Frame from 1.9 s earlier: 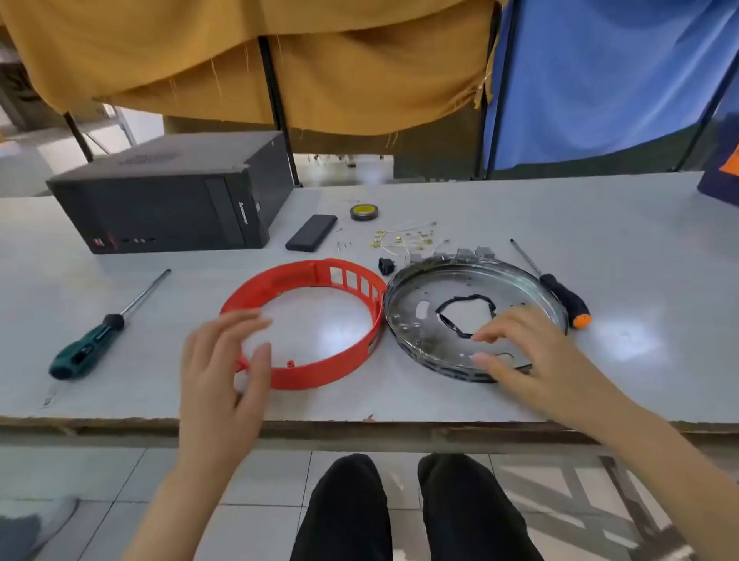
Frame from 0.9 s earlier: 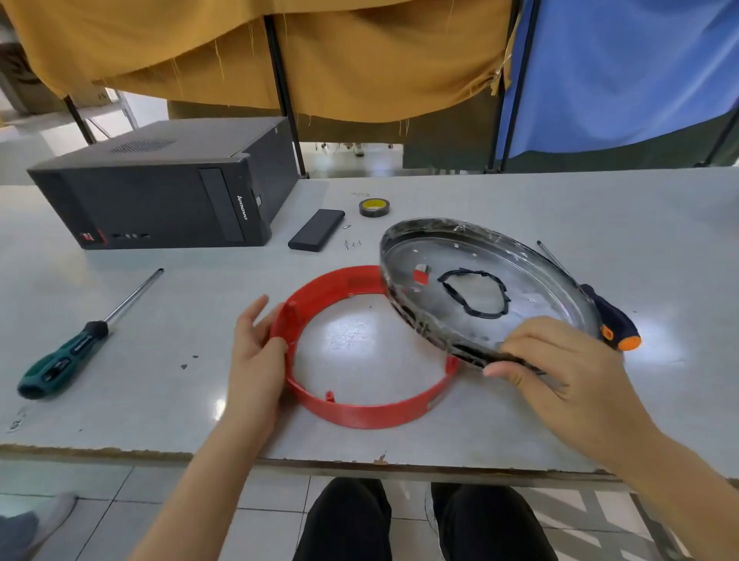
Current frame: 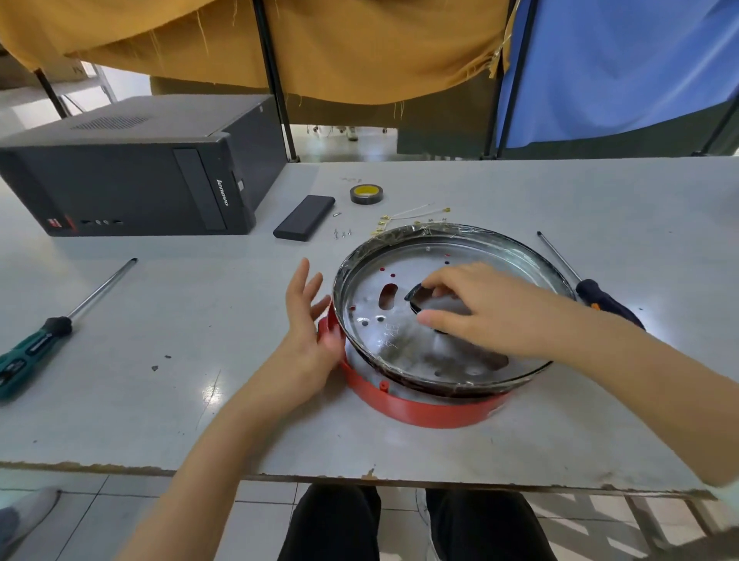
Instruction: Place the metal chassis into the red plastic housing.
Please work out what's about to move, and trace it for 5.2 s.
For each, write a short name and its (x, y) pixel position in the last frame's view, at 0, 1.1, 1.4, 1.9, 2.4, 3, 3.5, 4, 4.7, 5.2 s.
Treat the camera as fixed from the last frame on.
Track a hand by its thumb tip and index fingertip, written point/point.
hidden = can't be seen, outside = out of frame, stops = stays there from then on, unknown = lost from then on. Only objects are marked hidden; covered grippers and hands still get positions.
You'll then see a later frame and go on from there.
red plastic ring housing: (416, 391) (414, 406) (415, 408) (414, 412) (410, 407) (393, 398) (392, 401) (395, 405) (401, 409) (401, 409)
round metal chassis: (453, 309) (437, 316) (433, 317) (439, 317) (444, 309) (453, 312) (459, 319) (450, 316) stops
left hand: (335, 307)/(318, 259) (389, 403)/(317, 269) (389, 403)/(315, 269) (390, 405)/(310, 269) (390, 401)/(315, 268) stops
right hand: (415, 316)/(417, 285) (367, 328)/(368, 302) (385, 333)/(369, 289) (407, 360)/(374, 306) (403, 350)/(382, 310) (386, 337)/(378, 307) (394, 345)/(382, 315) (393, 346)/(376, 320) stops

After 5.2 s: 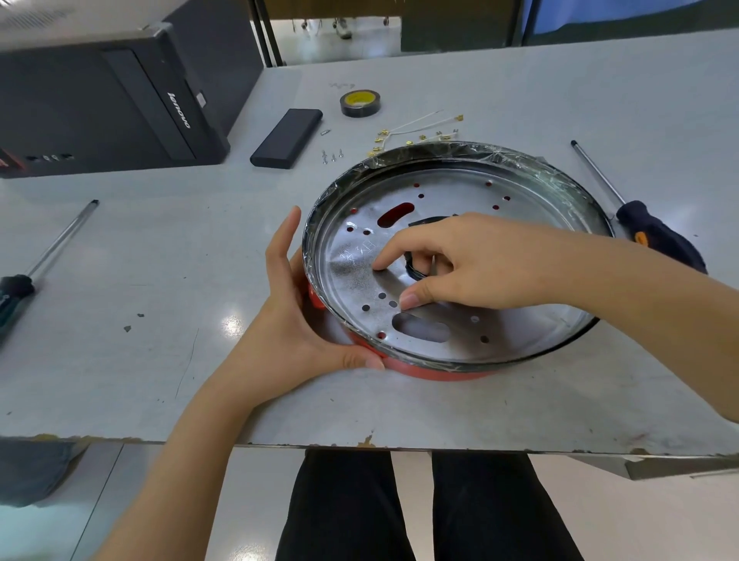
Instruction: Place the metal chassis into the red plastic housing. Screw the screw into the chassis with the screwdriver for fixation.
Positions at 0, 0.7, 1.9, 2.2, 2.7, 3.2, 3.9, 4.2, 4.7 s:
small silver screw: hidden hidden (348, 126) (402, 160) (374, 197) (367, 252) (378, 330) stops
left hand: (385, 359)/(300, 206) (272, 266)/(281, 190) (348, 107)/(350, 100) (400, 159)/(394, 156) (374, 197)/(373, 187) (323, 216)/(317, 176) (327, 273)/(334, 189) (324, 267)/(330, 189) (323, 259)/(325, 186)
right hand: (392, 295)/(368, 268) (445, 173)/(433, 165) (551, 120)/(537, 117) (401, 171)/(395, 153) (373, 195)/(378, 193) (364, 254)/(367, 252) (381, 324)/(378, 328) (377, 326)/(377, 332) (375, 328)/(373, 334)

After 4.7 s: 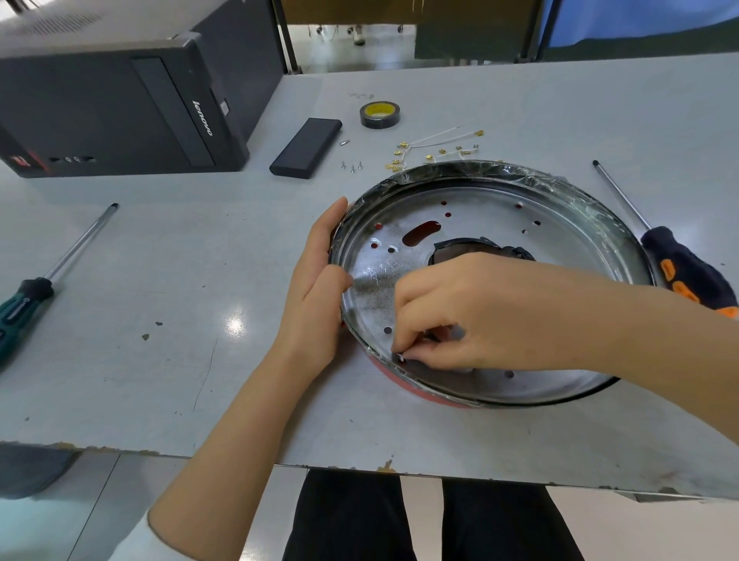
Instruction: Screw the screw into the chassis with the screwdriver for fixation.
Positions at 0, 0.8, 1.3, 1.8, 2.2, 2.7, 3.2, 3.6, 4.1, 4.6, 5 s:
red plastic ring housing: (420, 392) (420, 392) (420, 391) (419, 391) (437, 393) (464, 402) (463, 399) (456, 400) (456, 400) (459, 399) (452, 393)
round metal chassis: (488, 282) (488, 282) (488, 282) (487, 281) (488, 282) (503, 289) (499, 287) (495, 287) (495, 287) (496, 284) (490, 283)
navy and orange screwdriver: (662, 243) (662, 243) (662, 243) (662, 243) (662, 243) (674, 241) (681, 210) (518, 74) outside (584, 63) (535, 106)
left hand: (346, 276)/(350, 203) (346, 276)/(346, 200) (349, 274)/(346, 200) (347, 274)/(342, 198) (356, 240)/(346, 198) (351, 220)/(393, 212) (341, 221)/(373, 205) (327, 180)/(264, 75) (345, 186)/(351, 149) (360, 249)/(385, 219) (352, 243)/(387, 227)
right hand: (400, 352)/(397, 357) (396, 352)/(403, 356) (395, 355)/(398, 355) (392, 351)/(392, 344) (475, 242)/(469, 247) (684, 280)/(668, 245) (684, 240)/(706, 215) (602, 52)/(619, 6) outside outside outside

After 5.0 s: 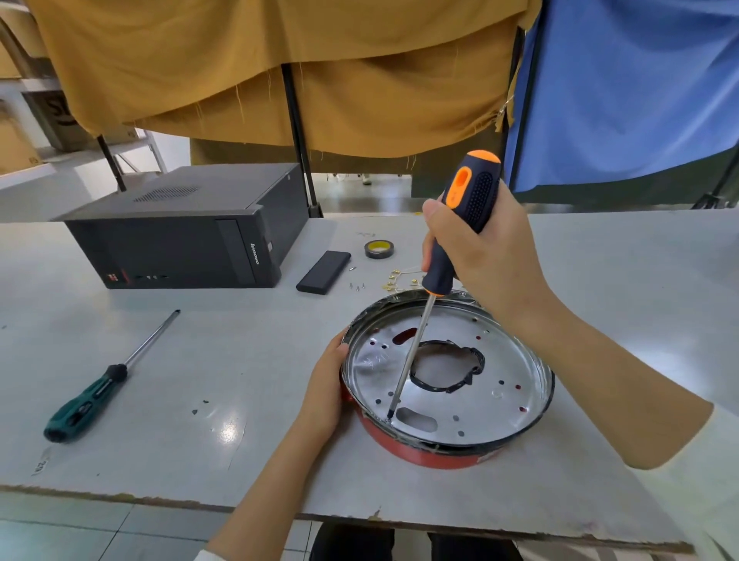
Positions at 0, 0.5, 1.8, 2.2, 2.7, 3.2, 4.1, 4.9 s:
navy and orange screwdriver: (438, 280) (437, 285) (442, 287) (436, 292) (402, 297) (394, 292) (388, 291) (397, 291)
left hand: (355, 342)/(379, 331) (358, 344)/(374, 329) (401, 442)/(386, 415) (401, 441)/(386, 419) (407, 441)/(384, 416) stops
right hand: (424, 207)/(439, 205) (421, 214)/(434, 210) (428, 220)/(434, 211) (429, 246)/(417, 207) (359, 265)/(375, 216) (397, 275)/(351, 212) (363, 268)/(346, 197) (355, 267)/(363, 206)

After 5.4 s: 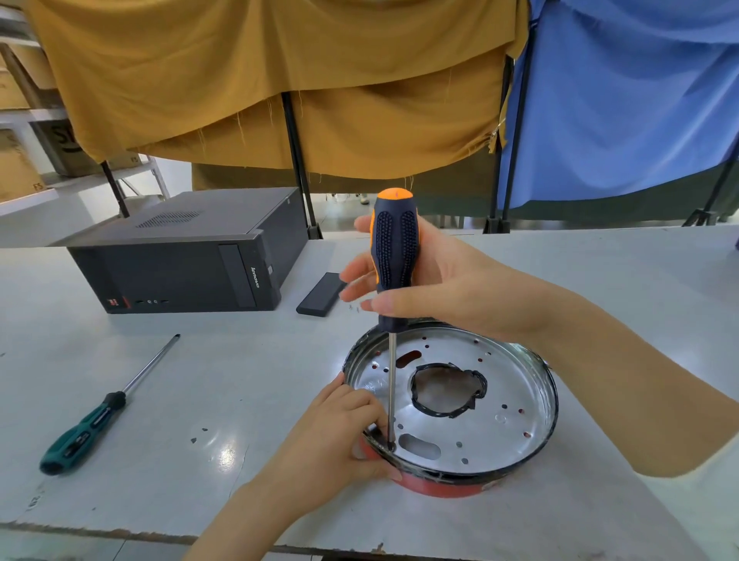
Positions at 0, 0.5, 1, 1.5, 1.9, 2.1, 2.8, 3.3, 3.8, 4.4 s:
red plastic ring housing: (435, 487) (430, 486) (432, 486) (432, 488) (435, 495) (437, 497) (439, 501) stops
left hand: (410, 470)/(387, 437) (393, 481)/(371, 350) (368, 393)/(359, 351) (365, 383)/(354, 352) (363, 389)/(360, 353) (363, 388)/(363, 352) (368, 382)/(371, 348) (351, 384)/(360, 396) (353, 393)/(368, 383) (351, 392)/(368, 384)
right hand: (369, 305)/(351, 235) (388, 299)/(357, 240) (385, 292)/(358, 264) (382, 293)/(360, 263) (383, 290)/(361, 259) (382, 296)/(364, 264) (376, 304)/(368, 253) (385, 294)/(357, 257) (381, 300)/(361, 248) (371, 318)/(362, 274)

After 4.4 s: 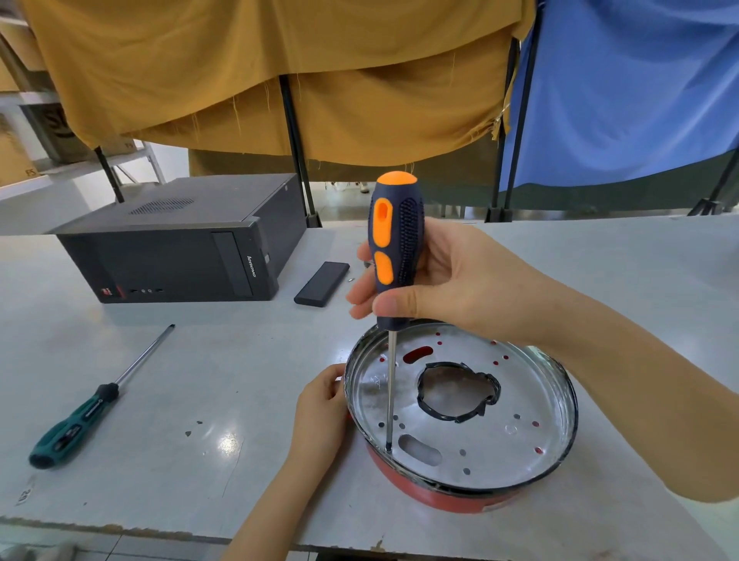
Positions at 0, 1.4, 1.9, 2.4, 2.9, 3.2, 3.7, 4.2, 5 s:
navy and orange screwdriver: (393, 313) (389, 317) (378, 315) (386, 320) (386, 319) (394, 312) (388, 315) (381, 314) (377, 318)
right hand: (371, 310)/(361, 263) (375, 301)/(348, 257) (382, 297)/(351, 255) (375, 306)/(342, 264) (370, 300)/(343, 248) (357, 298)/(374, 239) (353, 302)/(368, 248) (355, 304)/(362, 246) (381, 307)/(353, 265)

